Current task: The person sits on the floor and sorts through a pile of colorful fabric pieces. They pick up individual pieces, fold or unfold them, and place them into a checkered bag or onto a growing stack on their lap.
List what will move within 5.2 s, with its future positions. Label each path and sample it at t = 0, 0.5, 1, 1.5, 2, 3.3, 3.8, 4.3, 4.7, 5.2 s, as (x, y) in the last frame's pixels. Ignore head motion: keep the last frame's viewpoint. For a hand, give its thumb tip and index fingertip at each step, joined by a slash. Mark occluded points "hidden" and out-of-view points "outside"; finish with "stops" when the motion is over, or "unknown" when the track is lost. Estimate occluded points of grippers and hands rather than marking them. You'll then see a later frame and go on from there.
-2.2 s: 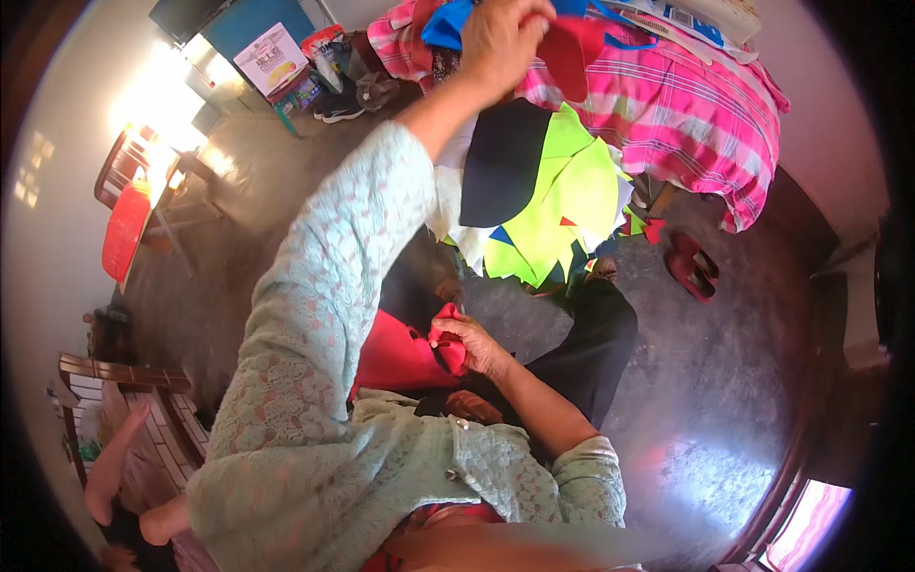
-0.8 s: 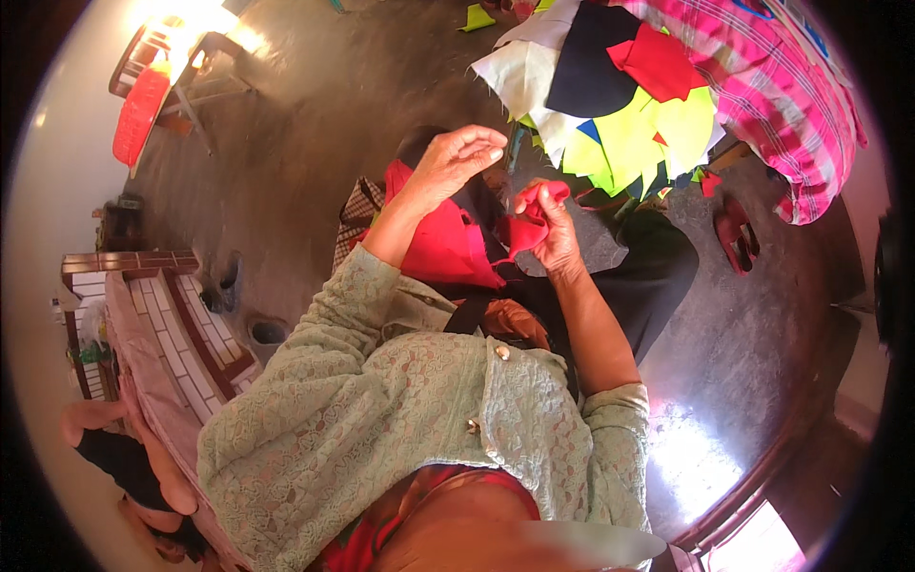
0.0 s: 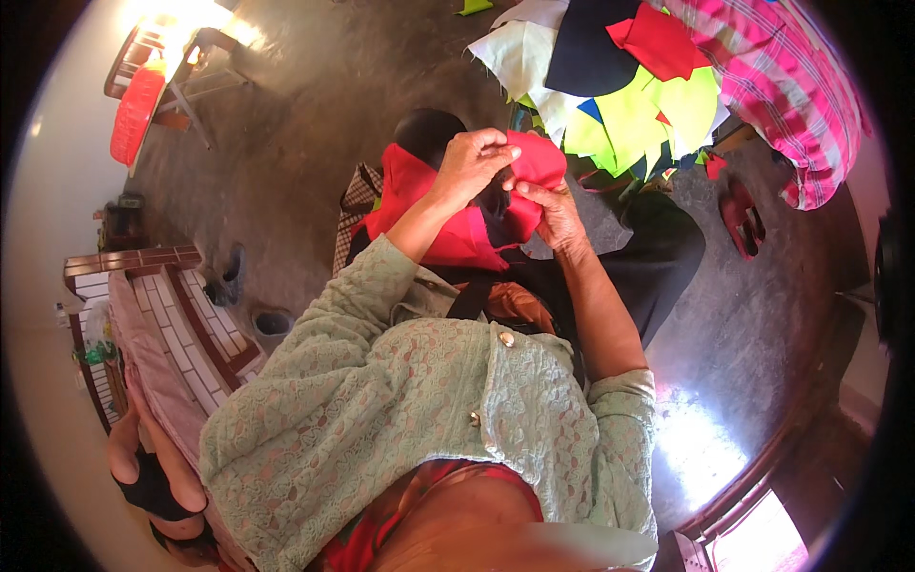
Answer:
long red fabric strip: (535, 169) (467, 125) (434, 120) (484, 158) (500, 193) (507, 79) (525, 141) (547, 175) (537, 182) (530, 196)
left hand: (515, 152)/(510, 156) (397, 69)/(401, 74) (313, 84)/(316, 88) (474, 144)/(468, 113) (498, 189)/(495, 187) (460, 33)/(462, 21) (531, 140)/(526, 134) (536, 195)/(536, 177) (534, 176)/(519, 150) (531, 166)/(531, 156)
right hand: (521, 188)/(520, 158) (511, 207)/(504, 187) (537, 182)/(538, 167) (532, 184)/(531, 173) (554, 158)/(544, 161) (529, 171)/(521, 175) (565, 161)/(542, 153) (549, 171)/(545, 158) (541, 169)/(534, 159) (529, 177)/(524, 169)

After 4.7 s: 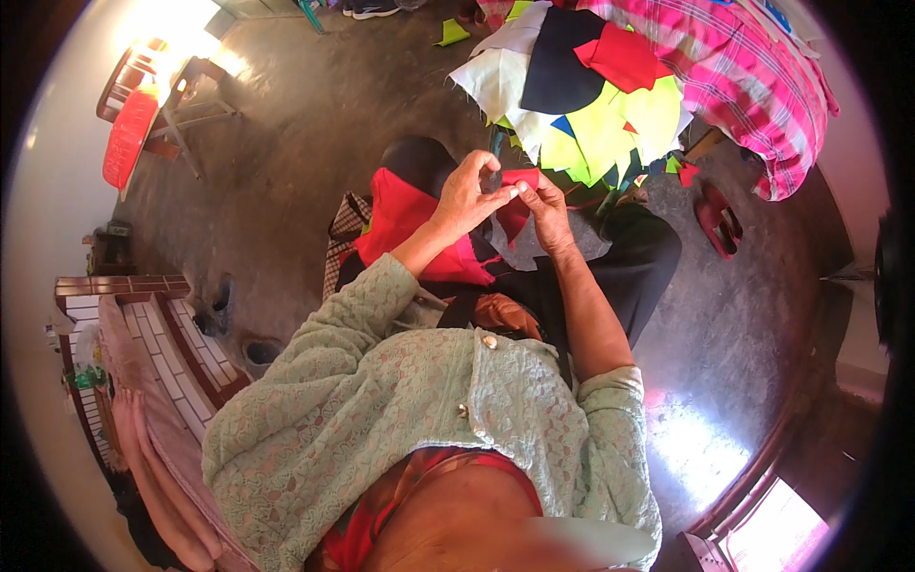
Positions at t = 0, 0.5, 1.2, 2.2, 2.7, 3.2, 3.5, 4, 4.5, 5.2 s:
long red fabric strip: (516, 197) (510, 210) (510, 97) (468, 86) (516, 95) (581, 93) (581, 93) (579, 102) (572, 80) (572, 80)
left hand: (514, 191)/(498, 168) (510, 183)/(509, 173) (503, 41)/(508, 24) outside (402, 16)/(403, 14) (482, 48)/(466, 37) (528, 60)/(512, 34) (558, 88)/(541, 54) (347, 112)/(348, 107) (380, 254)/(366, 256)
right hand: (519, 184)/(513, 176) (509, 193)/(504, 186) (526, 187)/(538, 149) (548, 173)/(528, 169) (621, 161)/(613, 167) (693, 145)/(708, 140) (631, 104)/(663, 77) (592, 121)/(616, 87) (612, 114)/(629, 80) (613, 110)/(633, 77)

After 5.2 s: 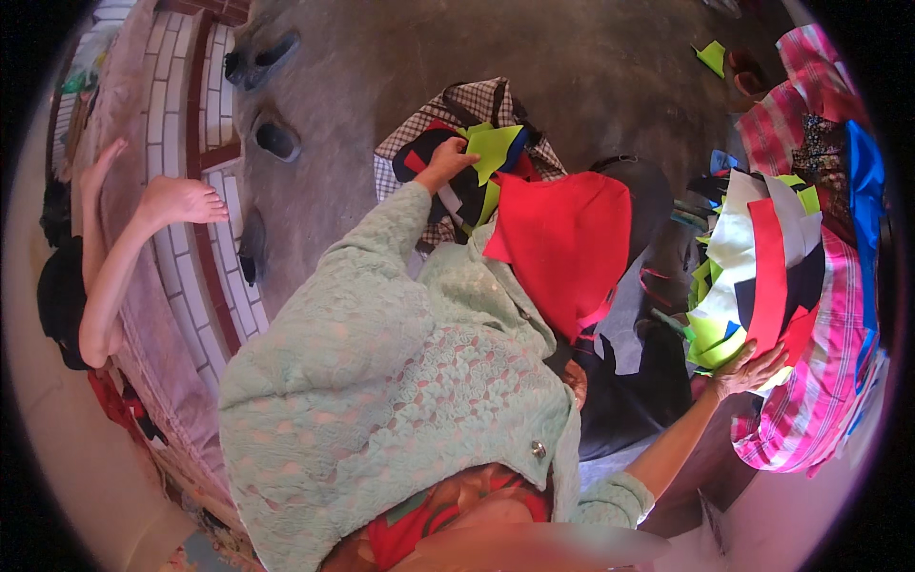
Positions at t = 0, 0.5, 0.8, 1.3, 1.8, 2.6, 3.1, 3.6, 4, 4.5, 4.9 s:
neon yellow fabric piece: (490, 146) (507, 140) (480, 152) (450, 176) (409, 102) outside (682, 340) (660, 351) (671, 314) (692, 290) (825, 267)
blue fabric piece: hidden hidden hidden hidden (428, 157) (725, 427) (649, 416) (709, 429) (726, 419) (774, 408) (855, 423)
large red fabric piece: hidden hidden hidden (428, 153) (456, 134) (750, 160) (646, 389) (659, 367) (665, 374) (646, 372) (637, 365)
dark navy fabric piece: hidden hidden hidden hidden hidden hidden (715, 350) (716, 329) (719, 326) (685, 316) (656, 322)
left hand: (479, 157)/(462, 141) (520, 154)/(489, 122) (509, 175)/(499, 164) (470, 205)/(464, 194) (424, 118)/(426, 99) (705, 82)/(724, 25) (677, 345)/(698, 345) (727, 323)/(717, 321) (747, 263)/(734, 261) (796, 237)/(778, 239) unknown
right hand: (755, 342)/(784, 342) (753, 354)/(783, 353) (756, 352)/(785, 352) (757, 350)/(785, 348) (755, 339)/(783, 341) (690, 393)/(679, 289) (662, 393)/(721, 343) (695, 356)/(706, 332) (696, 365)/(698, 343) (671, 354)/(675, 328) (653, 354)/(661, 315)

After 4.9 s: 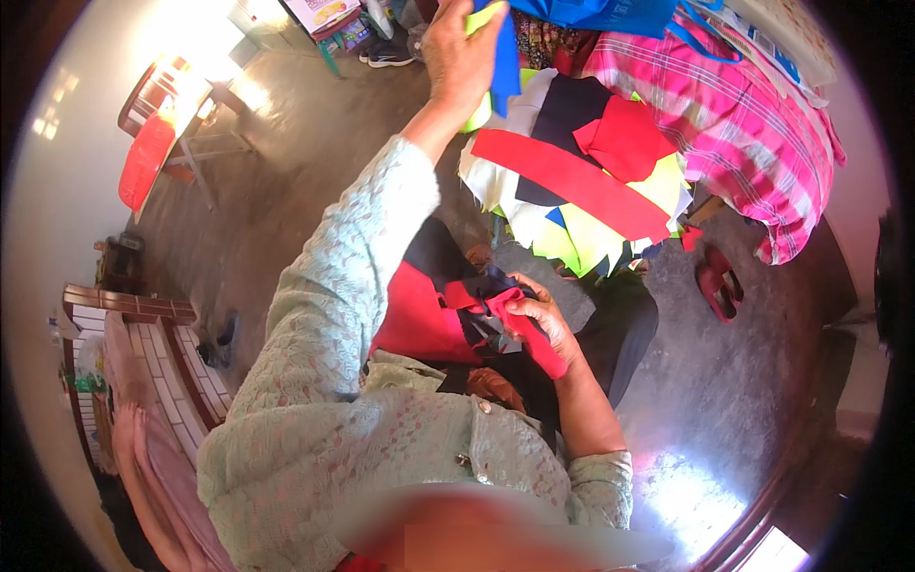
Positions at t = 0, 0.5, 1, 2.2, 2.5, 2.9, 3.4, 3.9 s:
neon yellow fabric piece: (478, 103) (564, 132) (549, 125) (587, 93) stops
blue fabric piece: (505, 64) (630, 155) (630, 155) (630, 155) (632, 153) (646, 144) (408, 228) (408, 272)
dark navy fabric piece: (495, 287) (500, 289) (495, 287) (502, 287) (498, 284) (499, 277) (516, 266) (504, 275)
left hand: (507, 14)/(487, 15) (541, 154)/(538, 102) (607, 165)/(608, 147) (568, 102)/(580, 94) (609, 142)/(610, 125) (637, 154)/(630, 141) (432, 187)/(413, 178) (394, 301)/(403, 296)
right hand: (512, 307)/(504, 279) (512, 309)/(500, 284) (509, 309)/(500, 281) (513, 306)/(502, 281) (509, 302)/(500, 279) (518, 296)/(514, 272) (523, 295)/(523, 268) (519, 294)/(517, 277)

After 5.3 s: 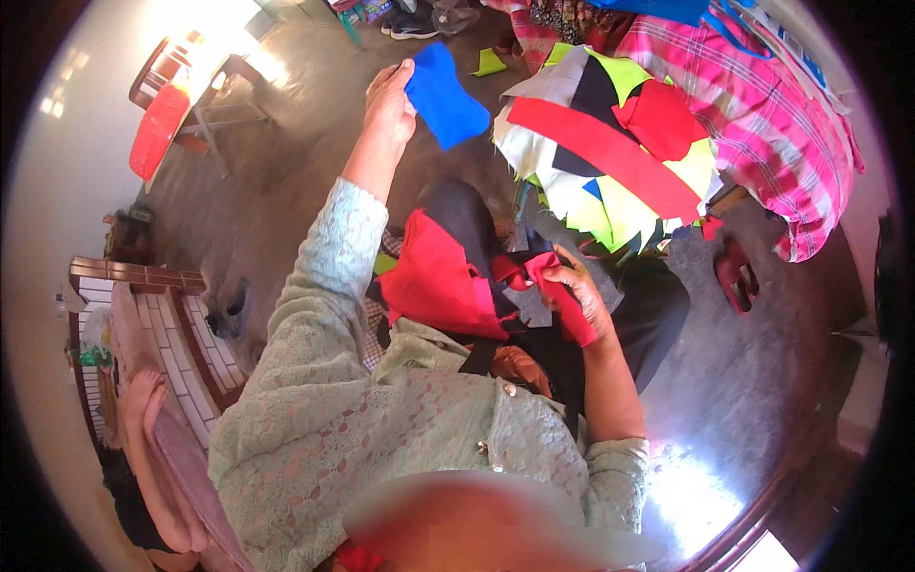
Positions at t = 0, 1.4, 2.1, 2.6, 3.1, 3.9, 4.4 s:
blue fabric piece: (445, 97) (584, 68) (581, 82) stops
large red fabric piece: (560, 297) (576, 289) (584, 290) (566, 278) (569, 276) (546, 269) (541, 262)
dark navy fabric piece: (540, 246) hidden (598, 263) (587, 252) (593, 257) (595, 260) (602, 254)
left hand: (408, 58)/(407, 60) (603, 103)/(597, 78) (566, 243)/(562, 226) (554, 240)/(557, 229) (557, 261)/(559, 248) (543, 250)/(553, 237) (527, 255)/(543, 224)
right hand: (550, 271)/(546, 248) (570, 258)/(570, 238) (594, 245)/(570, 248) (592, 241)/(577, 233) (594, 242)/(582, 228) (597, 240)/(588, 227) (611, 239)/(598, 231)

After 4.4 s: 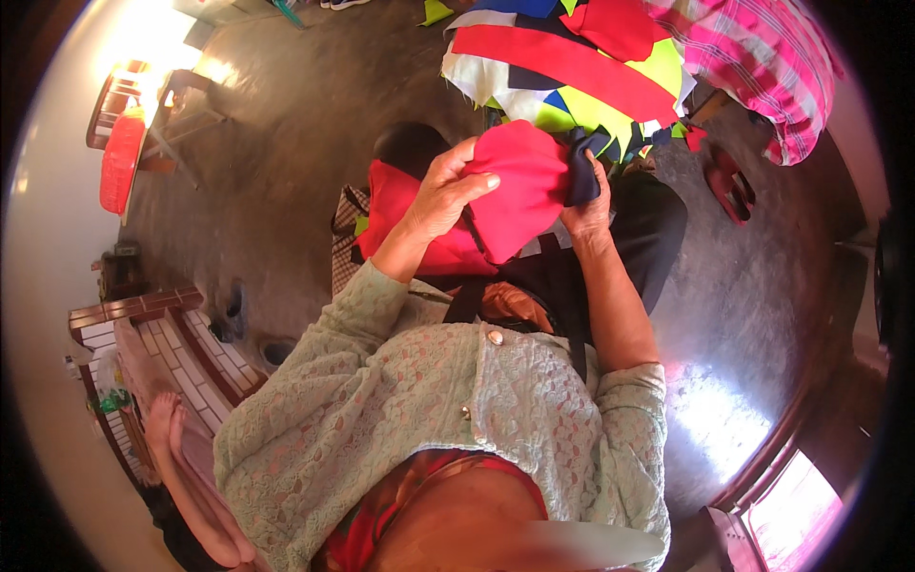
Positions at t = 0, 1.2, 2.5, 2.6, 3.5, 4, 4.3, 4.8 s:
large red fabric piece: (516, 186) outside (595, 36) (591, 39) (612, 57) stops
dark navy fabric piece: (582, 169) (534, 185) (537, 188) (537, 187) (537, 185) (554, 176) (575, 172) (551, 176)
right hand: (589, 152)/(574, 147) (542, 166)/(530, 164) (543, 168)/(533, 166) (545, 169)/(535, 166) (542, 169)/(532, 165) (565, 154)/(548, 150) (587, 150)/(564, 147) (582, 153)/(550, 146)

